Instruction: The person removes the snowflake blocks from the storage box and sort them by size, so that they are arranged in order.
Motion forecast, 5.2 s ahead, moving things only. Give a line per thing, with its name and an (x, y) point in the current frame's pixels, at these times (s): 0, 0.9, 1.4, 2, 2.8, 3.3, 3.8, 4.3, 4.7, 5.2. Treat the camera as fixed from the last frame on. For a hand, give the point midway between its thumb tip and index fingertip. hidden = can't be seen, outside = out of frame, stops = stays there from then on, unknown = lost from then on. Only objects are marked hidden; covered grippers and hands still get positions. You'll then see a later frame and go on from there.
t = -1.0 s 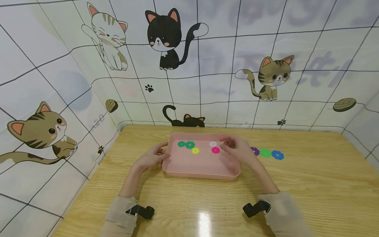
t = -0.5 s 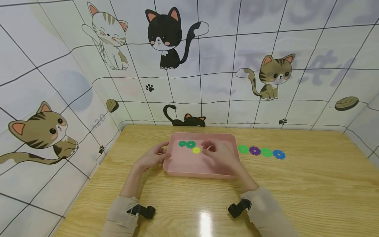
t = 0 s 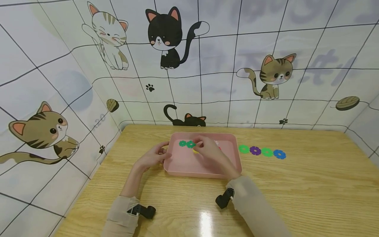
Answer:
large dark green snowflake block: (191, 144) (191, 146) (193, 146) (200, 142) (232, 136) (250, 134) (266, 135) (282, 142) (291, 149) (293, 154)
right hand: (195, 146) (192, 145) (194, 144) (201, 139) (234, 133) (254, 131) (270, 133) (287, 139) (295, 145) (298, 151)

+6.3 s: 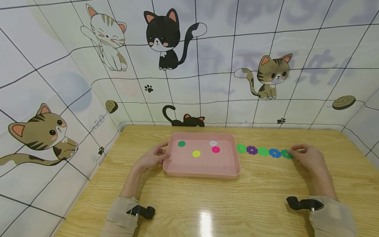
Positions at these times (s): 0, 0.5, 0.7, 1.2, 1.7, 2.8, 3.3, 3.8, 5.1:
small magenta snowflake block: (216, 149) (216, 149) (216, 149) (216, 149) (216, 149) (216, 149) (215, 152) (214, 151) (248, 143)
right hand: (294, 150) (289, 141) (284, 139) (262, 137) (239, 140) (215, 149) (215, 154) (215, 151) (249, 143)

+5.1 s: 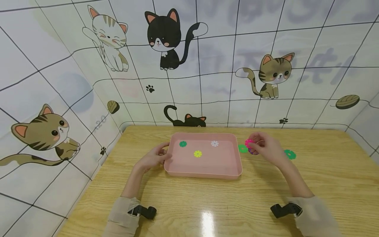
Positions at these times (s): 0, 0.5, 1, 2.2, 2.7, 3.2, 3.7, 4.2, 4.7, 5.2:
small magenta snowflake block: (250, 143) (272, 146) (293, 150) (300, 156) stops
right hand: (251, 143) (275, 146) (297, 150) (308, 153) (298, 146) (272, 141) (249, 139) (228, 141) (218, 143) (216, 143)

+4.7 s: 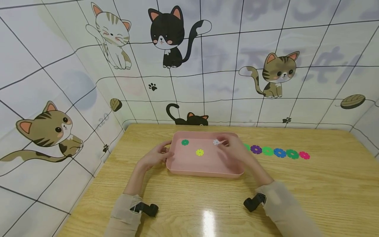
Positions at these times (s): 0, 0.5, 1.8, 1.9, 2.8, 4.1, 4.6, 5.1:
small white snowflake block: (217, 142) (217, 143) (221, 142) (224, 142) (263, 141) (316, 153) (315, 155) (314, 156)
right hand: (220, 142) (218, 142) (222, 141) (225, 141) (266, 140) (324, 152) unknown

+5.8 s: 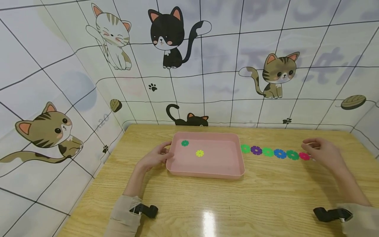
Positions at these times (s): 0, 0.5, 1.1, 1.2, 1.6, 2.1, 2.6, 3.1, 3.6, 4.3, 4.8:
small yellow snowflake block: (200, 153) (200, 153) (200, 153) (200, 153) (200, 153) (200, 153) (200, 153) (200, 154) (211, 147) (240, 139) (264, 138)
right hand: (306, 144) (278, 142) (243, 143) (237, 144) (218, 149) (205, 151) (202, 155) (203, 152) (214, 147) (244, 138) (269, 137)

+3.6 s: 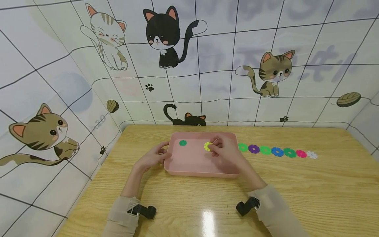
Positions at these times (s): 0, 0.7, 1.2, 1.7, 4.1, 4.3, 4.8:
small yellow snowflake block: (208, 146) (238, 138) (261, 137) (282, 136) hidden (323, 156) (323, 156)
right hand: (212, 146) (242, 137) (266, 135) (288, 134) unknown

